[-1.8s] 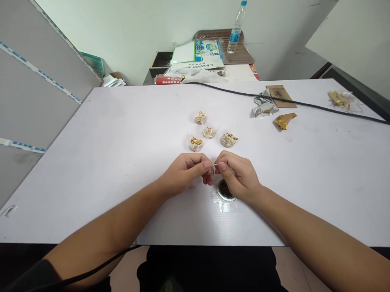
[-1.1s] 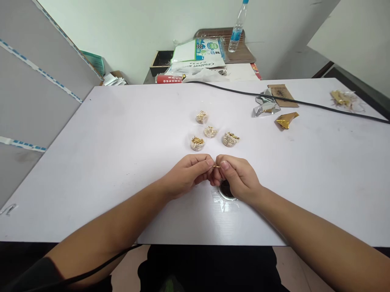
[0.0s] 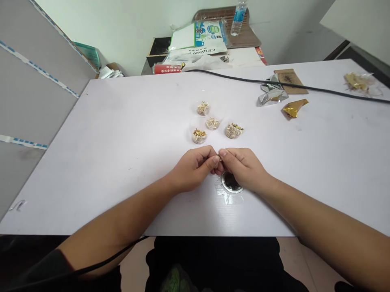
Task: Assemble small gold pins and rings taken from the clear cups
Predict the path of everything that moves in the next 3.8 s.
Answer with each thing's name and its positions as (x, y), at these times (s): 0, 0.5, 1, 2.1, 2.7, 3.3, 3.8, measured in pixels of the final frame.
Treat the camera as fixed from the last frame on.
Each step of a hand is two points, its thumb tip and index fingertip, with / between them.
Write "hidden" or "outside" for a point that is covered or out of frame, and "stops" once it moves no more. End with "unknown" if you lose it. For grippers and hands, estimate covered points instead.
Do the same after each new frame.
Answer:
left hand: (226, 157)/(215, 168) (220, 161)/(212, 169) (220, 161)/(215, 170) (219, 157)/(213, 168) (218, 151)/(210, 161) (220, 153)/(214, 165) (222, 150)/(213, 168)
right hand: (219, 150)/(222, 173) (217, 152)/(229, 171) (216, 150)/(229, 172) (221, 146)/(224, 170) (225, 144)/(229, 167) (226, 144)/(229, 169) (226, 144)/(230, 171)

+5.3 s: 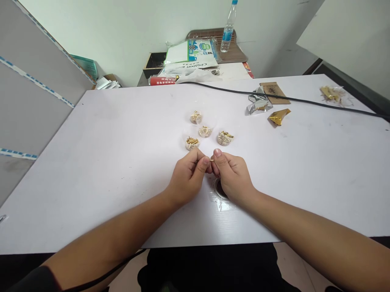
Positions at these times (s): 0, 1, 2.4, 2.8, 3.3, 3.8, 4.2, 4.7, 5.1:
left hand: (210, 157)/(208, 169) (208, 160)/(205, 170) (210, 159)/(207, 171) (211, 159)/(204, 170) (205, 155)/(203, 165) (205, 154)/(199, 159) (207, 156)/(203, 162) stops
right hand: (214, 149)/(220, 175) (211, 152)/(219, 176) (209, 151)/(214, 174) (210, 149)/(213, 174) (212, 149)/(214, 169) (205, 160)/(206, 160) (207, 159)/(210, 160) stops

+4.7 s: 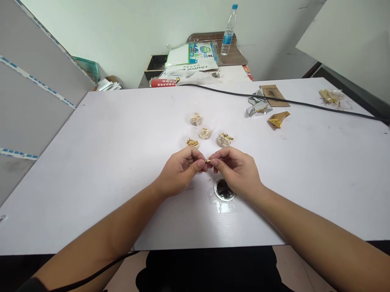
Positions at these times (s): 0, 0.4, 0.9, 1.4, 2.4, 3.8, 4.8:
left hand: (208, 160)/(203, 164) (207, 161)/(203, 164) (208, 161)/(203, 165) (208, 162)/(204, 165) (204, 165)/(199, 173) (204, 164)/(204, 169) (202, 166)/(201, 172)
right hand: (209, 159)/(212, 162) (209, 159)/(212, 163) (210, 160)/(212, 163) (210, 159)/(213, 164) (207, 163)/(215, 169) (213, 163)/(212, 173) (213, 167)/(212, 177)

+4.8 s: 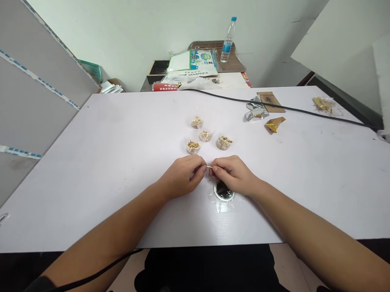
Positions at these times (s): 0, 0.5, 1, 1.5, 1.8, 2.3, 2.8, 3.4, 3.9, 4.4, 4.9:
small gold pin with fitting: (209, 167) (209, 167) (209, 168) (208, 169) (208, 169) (207, 167) (193, 134) (199, 107) hidden hidden hidden
left hand: (203, 167)/(202, 173) (203, 168)/(203, 174) (204, 169)/(207, 175) (202, 170)/(203, 177) (202, 170)/(201, 177) (201, 169)/(201, 176) (187, 139)/(188, 142) (194, 107)/(191, 110) (208, 113)/(208, 111) (227, 135)/(227, 136) (204, 133)/(205, 133)

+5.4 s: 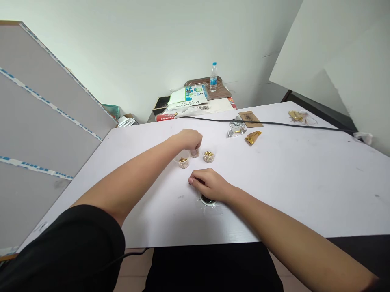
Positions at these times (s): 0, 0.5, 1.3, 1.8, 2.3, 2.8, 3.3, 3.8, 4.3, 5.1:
thin gold pin: hidden (190, 142) (192, 148) (199, 179) (205, 193) (204, 192) (192, 178) stops
small gold ring fitting: hidden hidden hidden hidden hidden (209, 152) (196, 164) (194, 176) stops
left hand: (191, 152)/(194, 151) (188, 146)/(186, 147) (189, 152)/(188, 155) (195, 175)/(197, 179) (202, 192)/(200, 194) (201, 191)/(199, 194) (191, 175)/(190, 181) (187, 175)/(189, 182) (192, 177)/(188, 183) (192, 173)/(189, 185)
right hand: (189, 179)/(198, 186) (190, 180)/(197, 187) (194, 173)/(194, 171) (214, 152)/(208, 147) (211, 155)/(208, 155) (212, 153)/(211, 154) (198, 159)/(196, 166) (196, 174)/(195, 179) stops

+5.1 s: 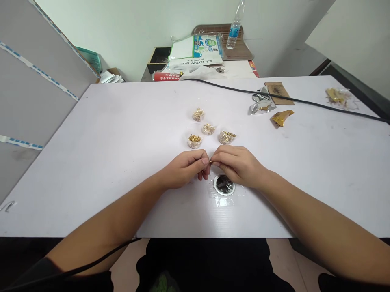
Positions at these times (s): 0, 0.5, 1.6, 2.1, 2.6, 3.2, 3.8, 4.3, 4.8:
thin gold pin: (210, 162) (209, 165) (210, 170) stops
small gold ring fitting: (211, 162) (211, 165) (211, 171) stops
left hand: (213, 160)/(206, 173) (212, 163)/(205, 175) (213, 173)/(200, 178) (213, 174)/(204, 183) stops
right hand: (217, 161)/(211, 166) (216, 163)/(211, 168) (214, 171)/(217, 178) (213, 176)/(214, 185) (212, 175)/(213, 184) stops

